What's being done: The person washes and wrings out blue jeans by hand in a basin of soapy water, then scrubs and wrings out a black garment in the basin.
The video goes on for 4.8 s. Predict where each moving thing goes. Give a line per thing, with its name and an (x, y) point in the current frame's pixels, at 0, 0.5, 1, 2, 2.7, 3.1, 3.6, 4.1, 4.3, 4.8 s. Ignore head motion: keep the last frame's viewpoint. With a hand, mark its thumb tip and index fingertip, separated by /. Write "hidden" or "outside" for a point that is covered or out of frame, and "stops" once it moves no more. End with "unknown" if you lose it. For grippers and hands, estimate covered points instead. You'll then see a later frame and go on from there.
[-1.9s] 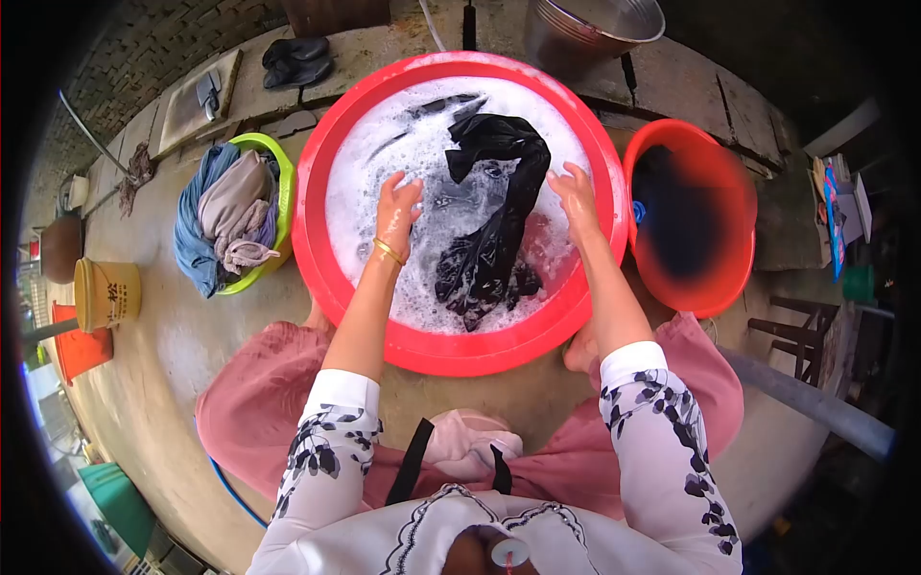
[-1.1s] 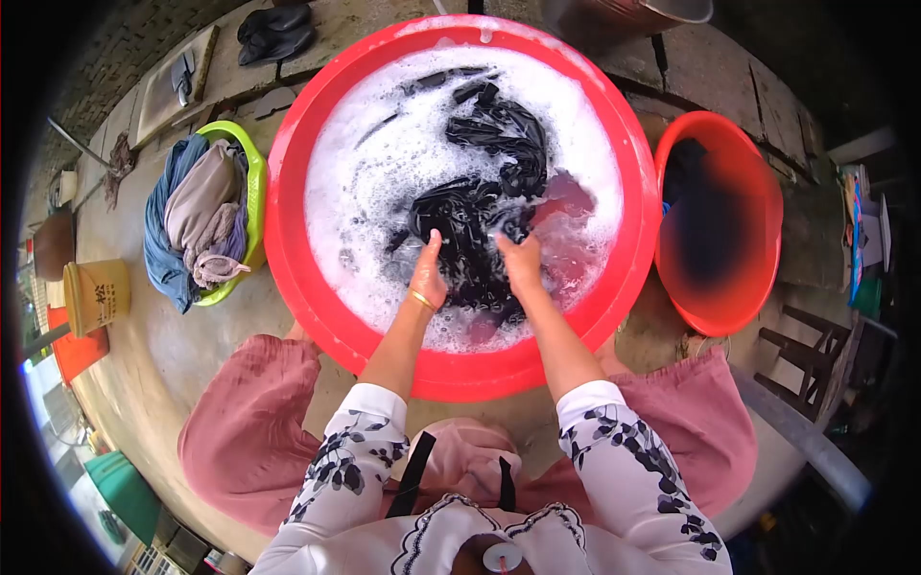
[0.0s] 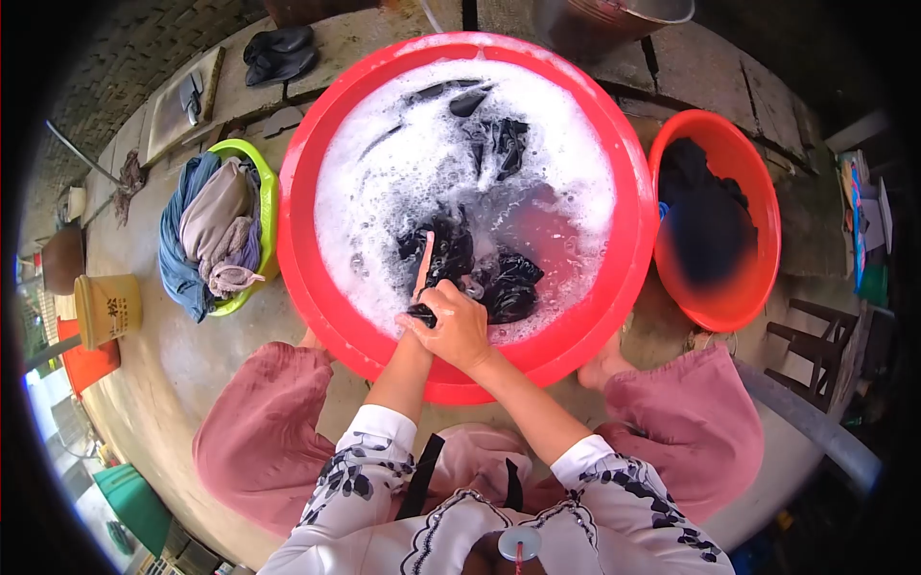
wet black garment: (460, 266) (499, 323) (470, 417) (512, 324) (545, 283) (519, 311) (452, 497) (446, 434) (393, 427) (342, 345)
left hand: (427, 243)/(458, 242) (413, 307)/(416, 315) (322, 395)/(338, 364) (521, 331)/(533, 317) (539, 311)/(547, 275) (499, 327)/(495, 305) outside/(548, 532) (352, 420)/(402, 340) (404, 256)/(442, 247) (383, 200)/(392, 216)
right hand: (416, 309)/(428, 299) (592, 267)/(582, 272) (634, 294)/(639, 252) (621, 253)/(617, 248) (652, 221)/(652, 215) (479, 339)/(488, 336) (522, 337)/(525, 270) (681, 201)/(680, 179) (383, 323)/(420, 276) (287, 344)/(345, 351)

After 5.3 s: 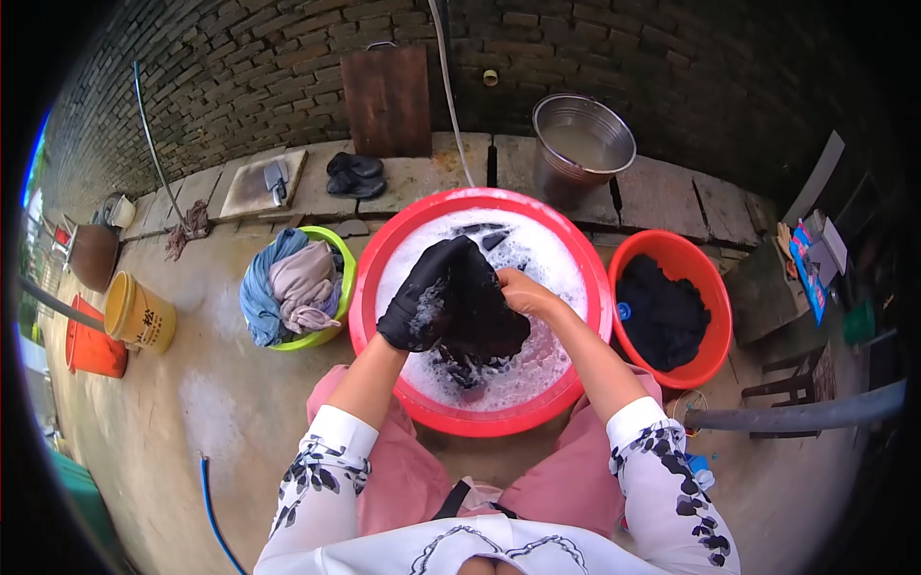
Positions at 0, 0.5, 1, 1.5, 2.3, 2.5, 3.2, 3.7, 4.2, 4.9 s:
wet black garment: (460, 305) (476, 316) (471, 323) (466, 313) (491, 322) (488, 328) (469, 298) (494, 337) (503, 321) (479, 285)
left hand: (461, 275)/(466, 258) (456, 286)/(467, 278) (486, 270)/(494, 275) (463, 265)/(474, 272) (465, 267)/(479, 267) (448, 265)/(461, 274) (435, 233)/(441, 236) (456, 251)/(472, 253) (472, 250)/(486, 255) (439, 233)/(447, 233)
right hand: (486, 303)/(474, 300) (514, 246)/(517, 258) (473, 256)/(473, 270) (478, 293)/(500, 296) (476, 243)/(480, 258) (440, 273)/(451, 284) (525, 251)/(520, 253) (446, 263)/(458, 267) (494, 235)/(498, 244) (517, 229)/(514, 217)

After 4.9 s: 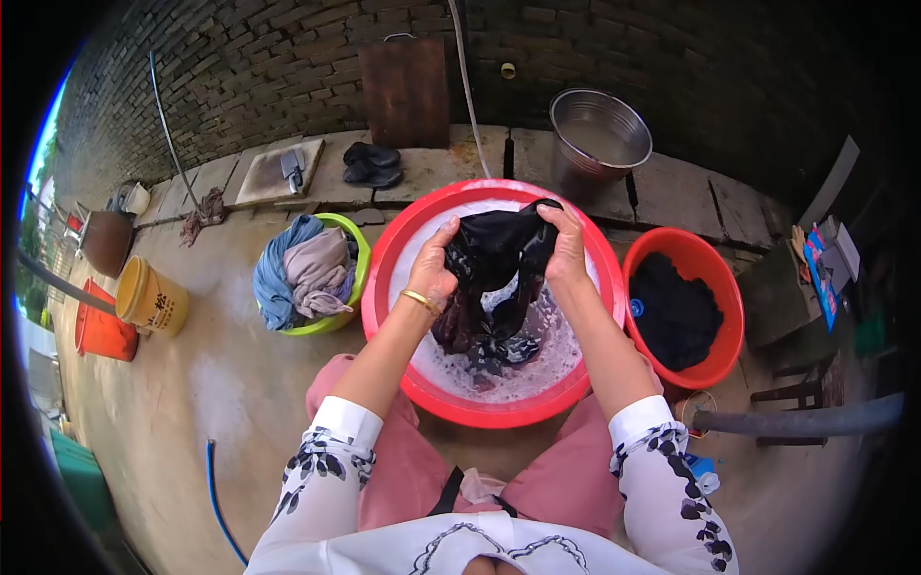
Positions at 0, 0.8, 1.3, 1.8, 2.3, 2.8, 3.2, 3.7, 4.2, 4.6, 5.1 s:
wet black garment: (492, 270) (498, 318) (504, 292) (507, 297) (497, 322) (473, 283) (438, 247) (470, 303) (462, 294) (508, 277) (510, 315)
left hand: (454, 218)/(462, 219) (467, 241)/(480, 242) (509, 290)/(504, 263) (473, 223)/(489, 240) (465, 232)/(476, 240) (452, 205)/(466, 209) (397, 182)/(406, 176) (463, 296)/(455, 242) (427, 223)/(428, 222) (483, 267)/(481, 260) (485, 241)/(500, 242)
right hand: (531, 215)/(528, 204) (478, 228)/(489, 235) (525, 230)/(522, 216) (434, 275)/(461, 262) (457, 248)/(474, 239) (507, 291)/(499, 282) (462, 280)/(459, 264) (465, 250)/(456, 250) (500, 304)/(491, 293) (549, 214)/(542, 203) (484, 227)/(489, 243)

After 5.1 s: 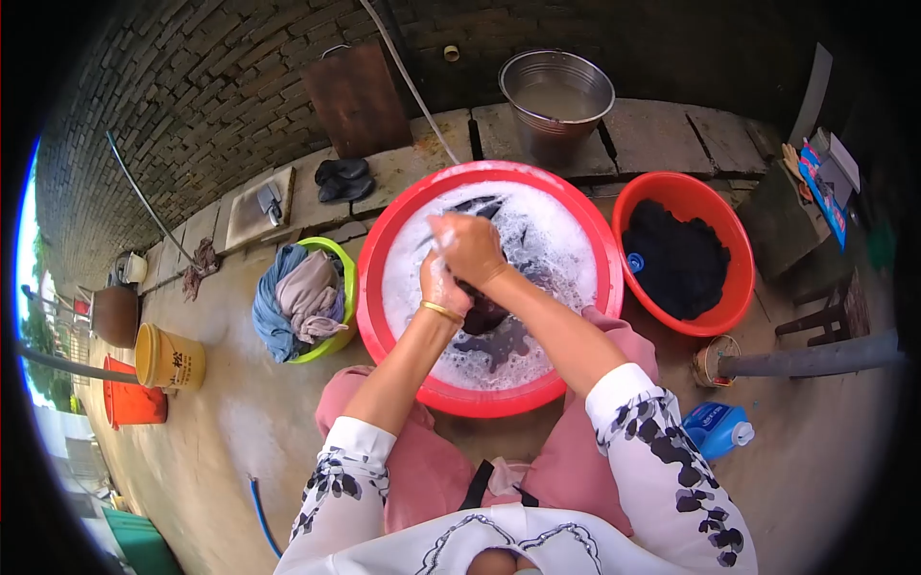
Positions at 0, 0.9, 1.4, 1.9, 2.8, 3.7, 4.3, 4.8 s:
wet black garment: (482, 305) (427, 284) (452, 297) (485, 316) (504, 283) (501, 344) (403, 303) (482, 298)
left hand: (442, 235)/(458, 232) (357, 219)/(383, 229) (418, 228)/(432, 234) (443, 248)/(461, 243) (486, 353)/(477, 339) (478, 321)/(483, 307) (497, 356)/(475, 298) (429, 289)/(427, 271)
right hand: (430, 223)/(443, 237) (448, 270)/(460, 283) (388, 278)/(402, 269) (412, 270)/(433, 272) (517, 341)/(509, 324) (511, 345)/(504, 288) (84, 258)/(95, 235) (549, 294)/(551, 279)

